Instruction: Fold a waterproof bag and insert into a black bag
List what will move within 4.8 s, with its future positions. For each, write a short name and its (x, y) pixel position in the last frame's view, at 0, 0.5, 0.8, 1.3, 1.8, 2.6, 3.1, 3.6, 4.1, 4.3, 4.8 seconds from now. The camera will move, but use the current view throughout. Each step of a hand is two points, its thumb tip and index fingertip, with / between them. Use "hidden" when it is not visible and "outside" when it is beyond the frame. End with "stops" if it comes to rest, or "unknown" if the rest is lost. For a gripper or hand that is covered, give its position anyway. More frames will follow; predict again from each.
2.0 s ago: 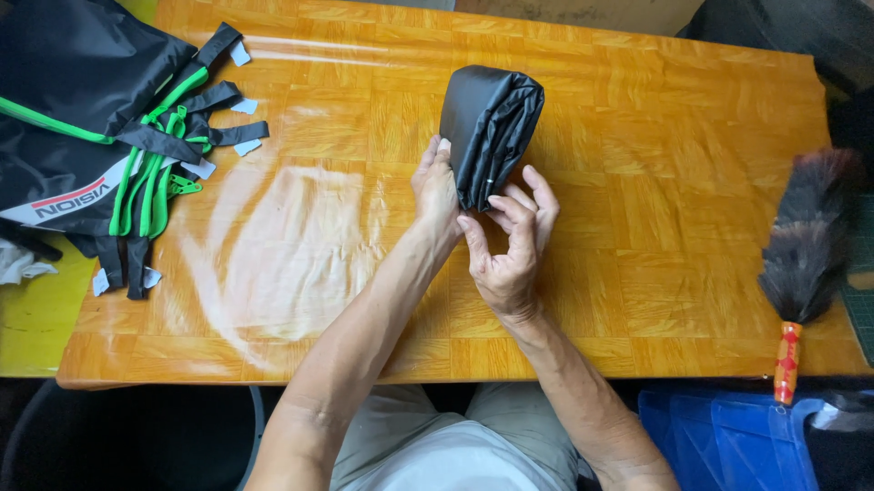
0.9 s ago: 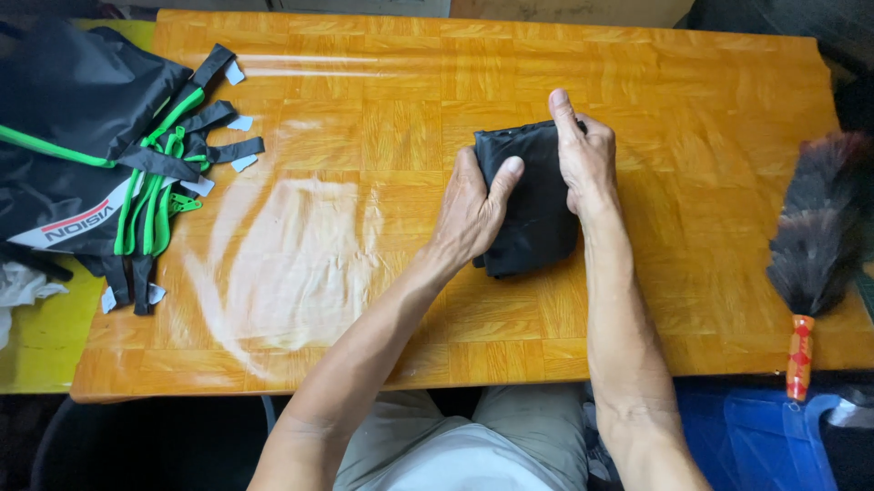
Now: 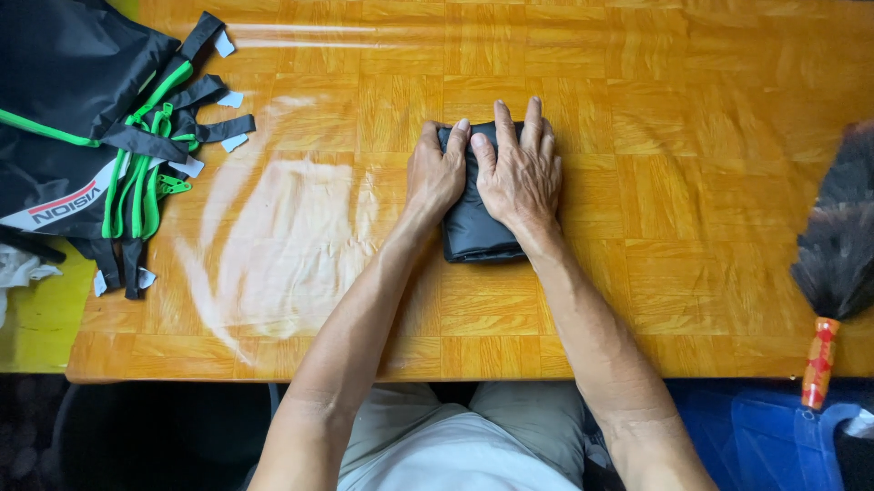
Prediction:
folded black waterproof bag: (494, 194) (497, 196) (500, 194) (496, 196) (485, 205) (448, 231) (434, 222) (430, 222) (425, 224) (429, 223) (461, 226)
black pouch with green zipper: (79, 68) (79, 68) (79, 68) (79, 68) (79, 68) (79, 68) (79, 68) (79, 68) (69, 66) (79, 63) (161, 96)
left hand: (465, 120)/(457, 135) (459, 127)/(456, 138) (459, 127)/(460, 120) (461, 122)/(471, 128) (453, 127)/(464, 145) (411, 147)/(419, 173) (391, 149)/(396, 177) (159, 100)/(150, 103) (95, 132)/(106, 134) (93, 139)/(92, 128) (179, 98)/(168, 83)
right hand: (477, 136)/(500, 105) (491, 126)/(521, 110) (470, 150)/(475, 122) (470, 148)/(488, 112) (465, 160)/(463, 126) (428, 185)/(425, 146) (404, 197)/(399, 152) (388, 203)/(397, 153) (363, 243)/(389, 156) (367, 243)/(391, 159) (400, 237)/(427, 156)

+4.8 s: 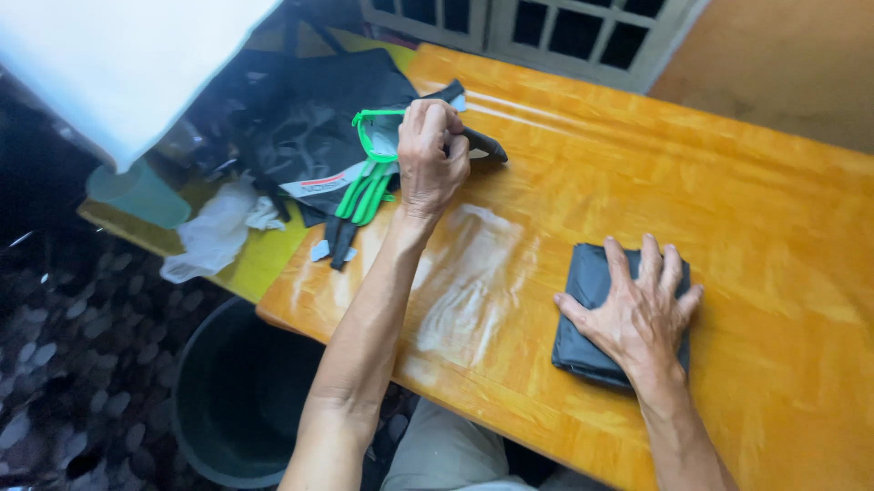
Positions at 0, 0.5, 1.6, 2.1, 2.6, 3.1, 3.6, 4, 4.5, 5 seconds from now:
folded black waterproof bag: (623, 316) (699, 339) (731, 364) (746, 363) (789, 380) (803, 374) (767, 371) (747, 372) (776, 391) (819, 389)
black pouch with green zipper: (426, 134) (671, 215) (595, 228) (594, 244) (602, 258) (597, 261) (597, 261) (587, 259) (600, 254) (700, 292)
left hand: (449, 142)/(452, 132) (729, 297)/(716, 306) (629, 268)/(642, 269) (667, 264)/(709, 227) (674, 255)/(694, 249) (765, 343)/(798, 283) (754, 321)/(751, 296) (668, 285)/(681, 254) (669, 260)/(686, 256) (717, 264)/(746, 256)
right hand: (558, 304)/(610, 243) (635, 311)/(688, 274) (630, 352)/(716, 296) (678, 350)/(711, 302) (775, 378)/(770, 300) (820, 360)/(787, 295) (746, 329)/(767, 302) (742, 348)/(786, 327) (775, 372)/(831, 344) (794, 362)/outside

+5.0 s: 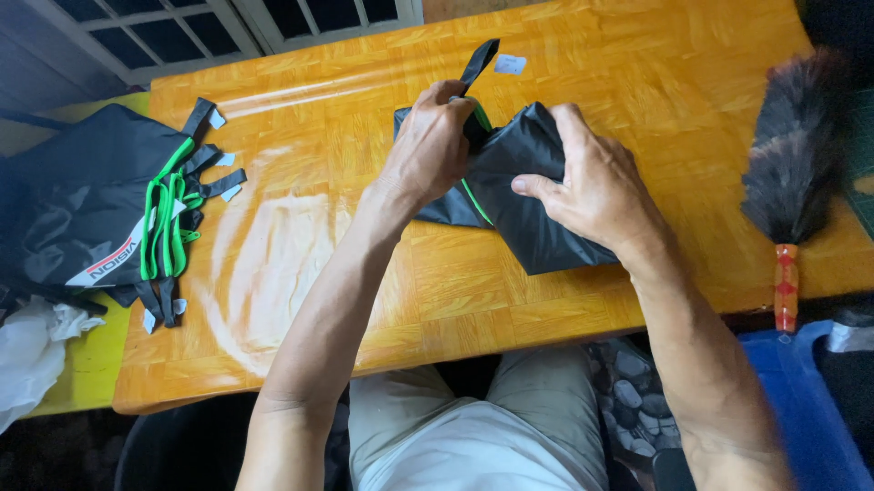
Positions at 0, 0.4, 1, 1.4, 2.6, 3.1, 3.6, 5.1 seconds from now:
folded black waterproof bag: (538, 194) (507, 209) (511, 219) (511, 222) (485, 228) (477, 240) (473, 250) (455, 178)
black pouch with green zipper: (440, 170) (413, 177) (413, 168) (412, 157) (440, 104) (478, 144) (493, 191) (442, 120)
left hand: (446, 142)/(464, 125) (448, 161)/(466, 133) (438, 153)/(442, 137) (450, 162)/(455, 168) (473, 206)/(442, 165) (472, 237)/(447, 184) (465, 253)/(447, 174) (439, 178)/(424, 146)
right hand: (514, 184)/(550, 128) (487, 200)/(491, 145) (474, 202)/(478, 143) (476, 205)/(471, 157) (475, 202)/(517, 152) (515, 229)/(568, 105) (491, 252)/(504, 218) (473, 169)/(465, 131)

